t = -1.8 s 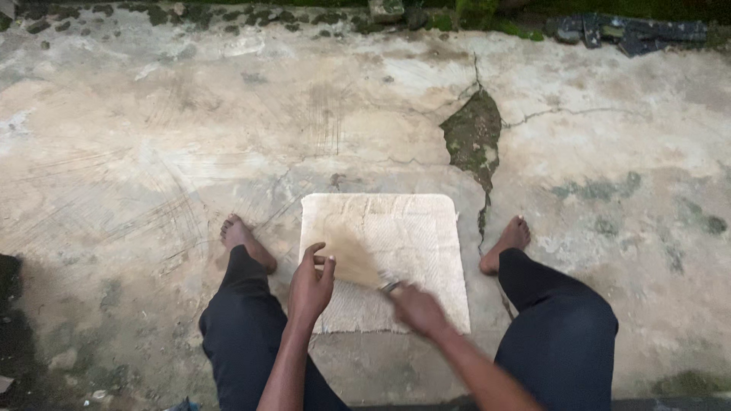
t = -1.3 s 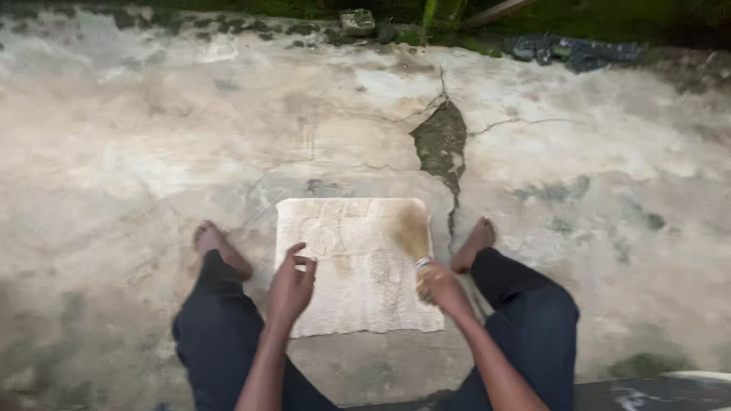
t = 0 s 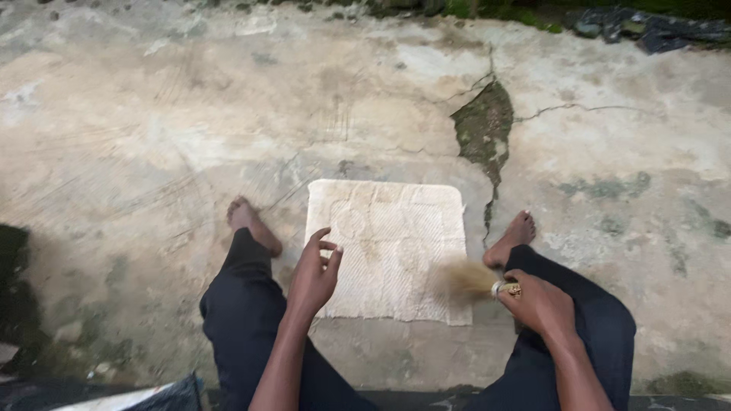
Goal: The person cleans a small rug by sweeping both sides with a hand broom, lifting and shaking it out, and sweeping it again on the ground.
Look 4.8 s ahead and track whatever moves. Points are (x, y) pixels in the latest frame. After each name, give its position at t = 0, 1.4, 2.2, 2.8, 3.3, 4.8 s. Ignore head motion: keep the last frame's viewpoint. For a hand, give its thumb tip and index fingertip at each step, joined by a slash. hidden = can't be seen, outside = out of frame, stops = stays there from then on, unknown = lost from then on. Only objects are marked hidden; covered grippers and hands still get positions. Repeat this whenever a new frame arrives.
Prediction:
small cream rug: (388, 251) (388, 251) (388, 251) (375, 256) (382, 244) (437, 260)
straw hand broom: (471, 283) (505, 196) (575, 170) stops
left hand: (340, 249)/(326, 229) (358, 250)/(343, 225) (345, 276)/(337, 269) (309, 325)/(291, 329) (321, 303)/(315, 309) (334, 244)/(324, 245)
right hand: (499, 295)/(508, 277) (492, 260)/(493, 255) (464, 241)/(481, 238) (444, 304)/(474, 310) (443, 292)/(448, 303) (544, 246)/(552, 222)

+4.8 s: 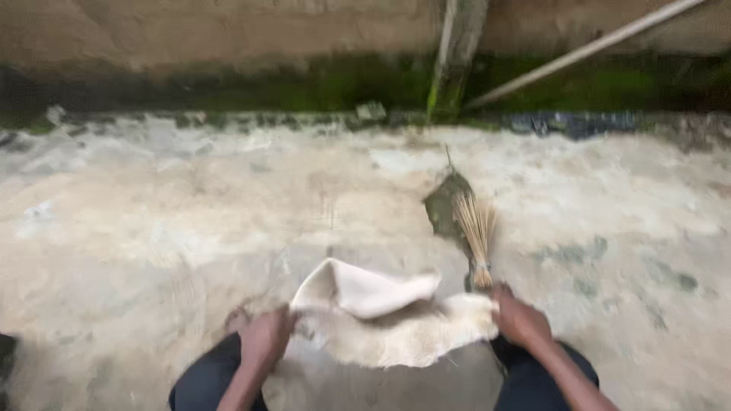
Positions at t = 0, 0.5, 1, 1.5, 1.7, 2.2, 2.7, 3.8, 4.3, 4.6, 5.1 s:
small cream rug: (388, 320) (365, 255) (388, 336) (392, 334) (400, 326) (386, 323) (401, 322) (377, 303) (383, 296) (366, 314) (401, 297)
left hand: (296, 314)/(287, 317) (238, 266)/(235, 271) (311, 289)/(310, 292) (314, 296)/(318, 302) (314, 296)/(318, 298) (311, 296)/(298, 289) (409, 339)/(409, 329) (365, 278)/(368, 277) (361, 255)/(371, 257) (296, 246)/(308, 247) (308, 269)/(308, 288)
right hand: (494, 305)/(497, 283) (527, 253)/(535, 249) (466, 295)/(474, 291) (468, 285)/(469, 283) (471, 281)/(475, 276) (464, 274)/(458, 271) (392, 268)/(395, 263) (408, 342)/(413, 322) (401, 315)/(393, 320) (412, 315)/(394, 327) (464, 270)/(452, 272)

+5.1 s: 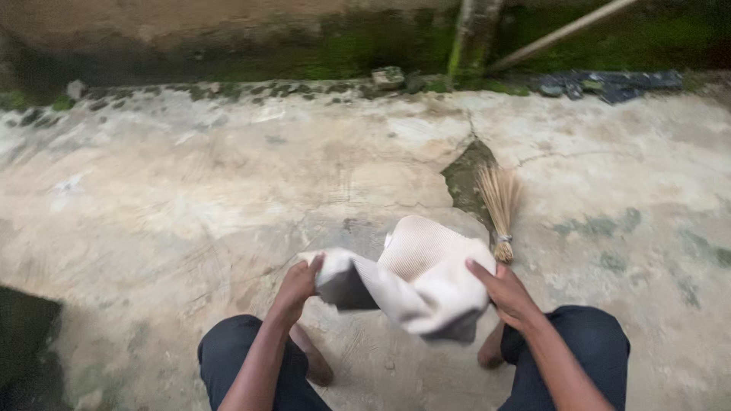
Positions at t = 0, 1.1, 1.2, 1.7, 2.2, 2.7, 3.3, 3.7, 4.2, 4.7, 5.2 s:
small cream rug: (411, 283) (415, 239) (422, 228) (400, 314) (405, 358) (402, 292) (440, 341) (401, 334) (399, 294) (381, 264) (392, 287)
left hand: (320, 257)/(321, 275) (283, 246)/(287, 239) (282, 242)/(285, 237) (290, 266)/(289, 264) (325, 310)/(328, 310) (344, 347)/(345, 337) (407, 327)/(412, 291) (377, 326)/(382, 313) (330, 258)/(345, 254) (293, 245)/(298, 236) (294, 261)/(287, 255)
right hand: (477, 255)/(465, 256) (545, 214)/(548, 225) (526, 230)/(529, 233) (496, 270)/(499, 271) (477, 303)/(487, 305) (462, 261)/(455, 258) (423, 314)/(409, 303) (425, 310)/(417, 296) (459, 285)/(447, 266) (486, 242)/(486, 233) (490, 254)/(499, 248)

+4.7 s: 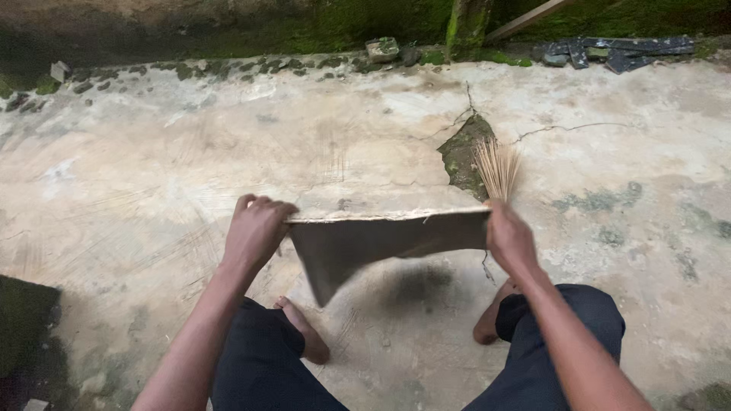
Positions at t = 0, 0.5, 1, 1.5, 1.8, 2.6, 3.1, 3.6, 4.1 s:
small cream rug: (383, 240) (394, 262) (386, 257) (379, 208) (380, 240) (386, 274) (384, 285) stops
left hand: (291, 220)/(297, 211) (294, 237)/(286, 230) (280, 224)/(278, 224) (264, 197)/(264, 184) (281, 250)/(279, 254) (394, 334)/(388, 326) (358, 309)/(349, 302) (358, 332)/(352, 333) (355, 368)/(347, 372)
right hand: (491, 217)/(491, 208) (494, 230)/(504, 223) (496, 219)/(496, 217) (486, 183)/(481, 174) (473, 240)/(472, 237) (416, 338)/(417, 332) (422, 312)/(424, 307) (413, 325)/(417, 323) (408, 372)/(412, 374)

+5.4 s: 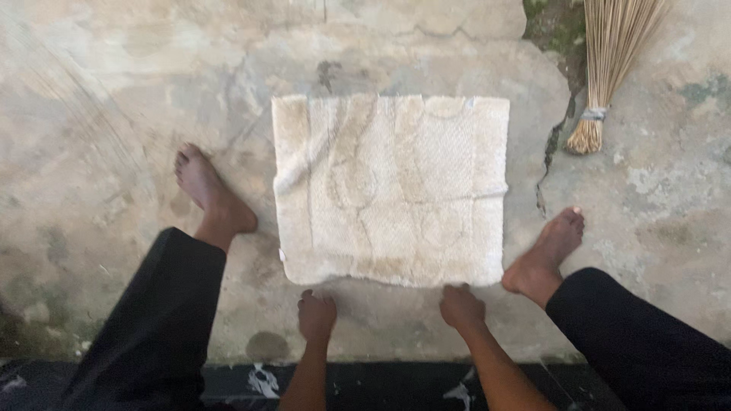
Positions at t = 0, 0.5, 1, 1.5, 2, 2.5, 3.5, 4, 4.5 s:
small cream rug: (391, 191) (396, 198) (392, 195) (391, 192) (388, 182) (402, 185) (360, 274) (323, 337) (377, 398)
left hand: (329, 304)/(310, 291) (319, 269)/(322, 272) (294, 279)/(299, 295) (357, 242)/(351, 236) (405, 244)/(403, 235) (404, 264)/(403, 233) (418, 388)/(410, 350) outside outside
right hand: (451, 304)/(448, 291) (435, 293)/(434, 291) (441, 286)/(440, 289) (483, 287)/(488, 293) (483, 268)/(484, 276) (488, 238)/(486, 240) (478, 343)/(480, 326) (410, 402)/(416, 376) outside

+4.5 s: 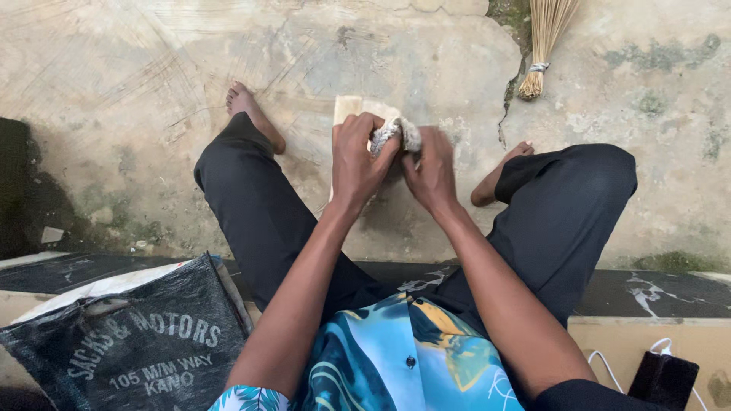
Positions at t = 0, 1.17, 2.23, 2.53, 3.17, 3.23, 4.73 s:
small cream rug: (375, 131) (407, 120) (408, 105) (416, 46) (410, 118) (415, 110) (413, 164)
left hand: (394, 138)/(384, 130) (343, 80)/(339, 75) (282, 62)/(288, 67) unknown
right hand: (405, 155)/(412, 134) (481, 119)/(484, 90) (555, 62)/(549, 58) outside (562, 67)/(553, 65) (586, 50)/(573, 48) (534, 123)/(527, 117)

